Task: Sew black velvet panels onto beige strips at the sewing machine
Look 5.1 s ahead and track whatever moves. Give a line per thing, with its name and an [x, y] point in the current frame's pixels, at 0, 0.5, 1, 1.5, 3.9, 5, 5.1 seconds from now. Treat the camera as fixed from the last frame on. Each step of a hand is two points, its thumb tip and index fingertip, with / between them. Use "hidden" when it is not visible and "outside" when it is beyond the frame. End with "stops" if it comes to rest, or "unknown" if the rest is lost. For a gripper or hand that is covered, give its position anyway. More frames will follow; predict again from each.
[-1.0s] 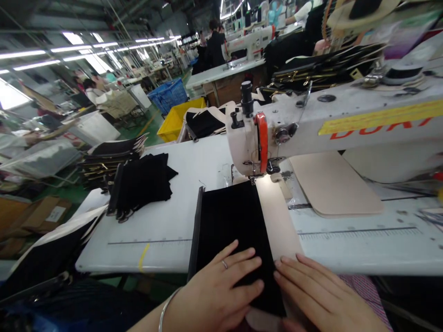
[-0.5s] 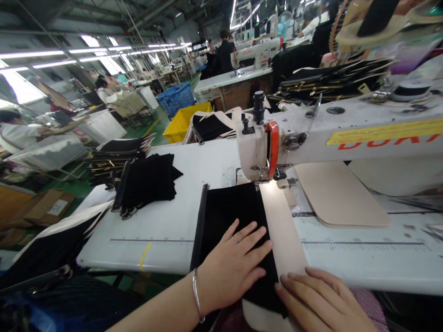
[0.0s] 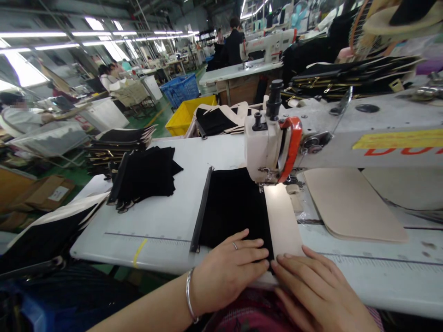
black velvet zipper panel: [232, 210] [232, 186] [231, 169] [229, 159] hidden [43, 238] [43, 238]
beige strip: [282, 217] [277, 195] [276, 192] [277, 189] hidden [62, 206] [62, 206]
beige strip: [350, 203] [350, 203] [350, 203] [350, 203] [347, 203] [290, 277] [285, 273]
left hand: [259, 274]/[272, 269] [258, 238]/[268, 234] [253, 205]/[263, 205] [253, 193]/[261, 194] unknown
right hand: [282, 288]/[273, 269] [277, 255]/[268, 235] [270, 226]/[264, 208] [265, 217]/[261, 197] [324, 222]/[335, 194] [327, 296]/[324, 255] [318, 282]/[314, 246]

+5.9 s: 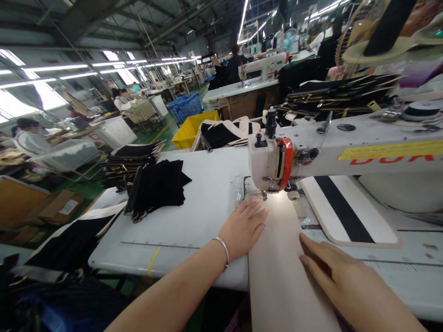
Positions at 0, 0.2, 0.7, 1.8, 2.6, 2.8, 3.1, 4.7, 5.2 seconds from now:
beige strip: [284, 266] [284, 262] [282, 253] [291, 269] [304, 276] [303, 275] [302, 274] [298, 256] [290, 227]
black velvet zipper panel: [156, 186] [156, 186] [154, 183] [232, 265] [253, 261] [252, 261] [253, 258] [251, 249] [245, 221]
left hand: [267, 228]/[272, 213] [256, 224]/[265, 212] [172, 200]/[178, 192] [229, 203]/[224, 201] [256, 203]/[259, 200] [256, 202]/[258, 200] [267, 213]/[272, 209] [279, 278]/[288, 253] [276, 280]/[284, 264]
right hand: [308, 256]/[301, 237] [287, 238]/[281, 225] [278, 232]/[271, 210] [276, 221]/[269, 207] [274, 222]/[269, 203] [273, 222]/[268, 203] [273, 224]/[270, 206] unknown

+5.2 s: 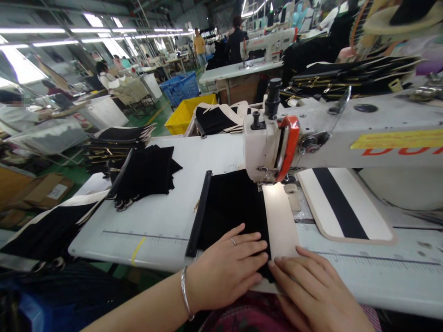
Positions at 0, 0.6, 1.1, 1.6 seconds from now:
beige strip: [282, 221] [276, 197] [274, 192] [274, 190]
black velvet zipper panel: [232, 217] [231, 189] [229, 171] [229, 160]
left hand: [263, 276]/[273, 259] [258, 244]/[266, 240] [253, 212]/[262, 212] [251, 193]/[259, 193]
right hand: [282, 288]/[271, 270] [274, 252]/[266, 235] [270, 228]/[264, 213] [267, 211]/[262, 196]

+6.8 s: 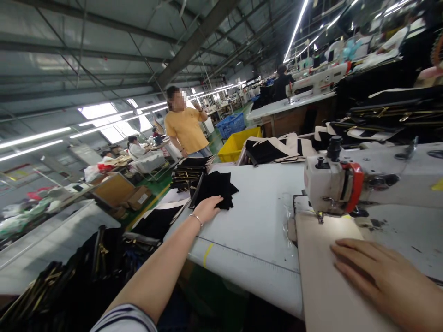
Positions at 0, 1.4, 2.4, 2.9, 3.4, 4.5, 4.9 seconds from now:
beige strip with black stripe: [339, 281] [385, 326] [384, 325] [368, 295] [366, 290] [346, 233] [343, 226]
black velvet zipper panel: [211, 189] [303, 290] [303, 288] [293, 274] [295, 260] [290, 211] [288, 195]
left hand: [219, 207]/[224, 198] [310, 222]/[308, 223] [321, 243]/[329, 236] outside [331, 292]/[349, 279] [325, 265]/[336, 265] [319, 240]/[328, 242]
right hand: [342, 269]/[334, 251] [333, 252]/[327, 230] [336, 260]/[330, 237] outside unknown

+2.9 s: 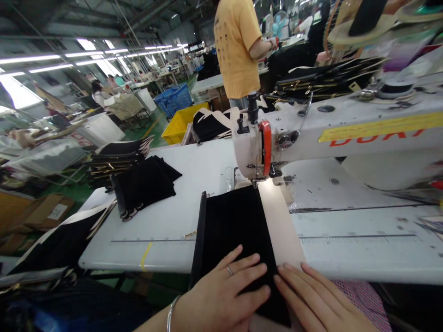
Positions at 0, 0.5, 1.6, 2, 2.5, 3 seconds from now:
beige strip with black stripe: [282, 238] [281, 235] [271, 193] [269, 188] stops
black velvet zipper panel: [232, 244] [234, 230] [229, 185] [227, 170] [225, 163] [224, 162]
left hand: [253, 314]/[271, 294] [259, 247]/[272, 231] [256, 226]/[264, 222] [253, 205]/[259, 204] [250, 193]/[256, 191] [249, 192]/[256, 192]

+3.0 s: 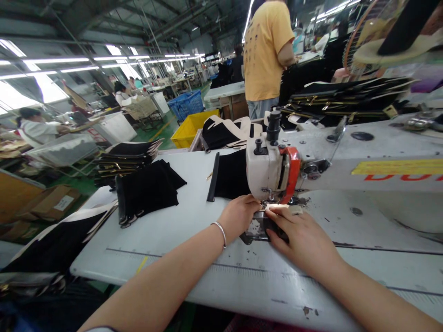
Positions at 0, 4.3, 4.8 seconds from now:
beige strip with black stripe: [277, 207] [59, 223] [59, 223]
black velvet zipper panel: [232, 175] [17, 269] [17, 269]
stack of beige strips: hidden [413, 254] [413, 264]
beige strip: hidden [388, 228] [407, 257]
right hand: [271, 231]/[267, 213] [366, 259]/[363, 217] outside/[374, 297]

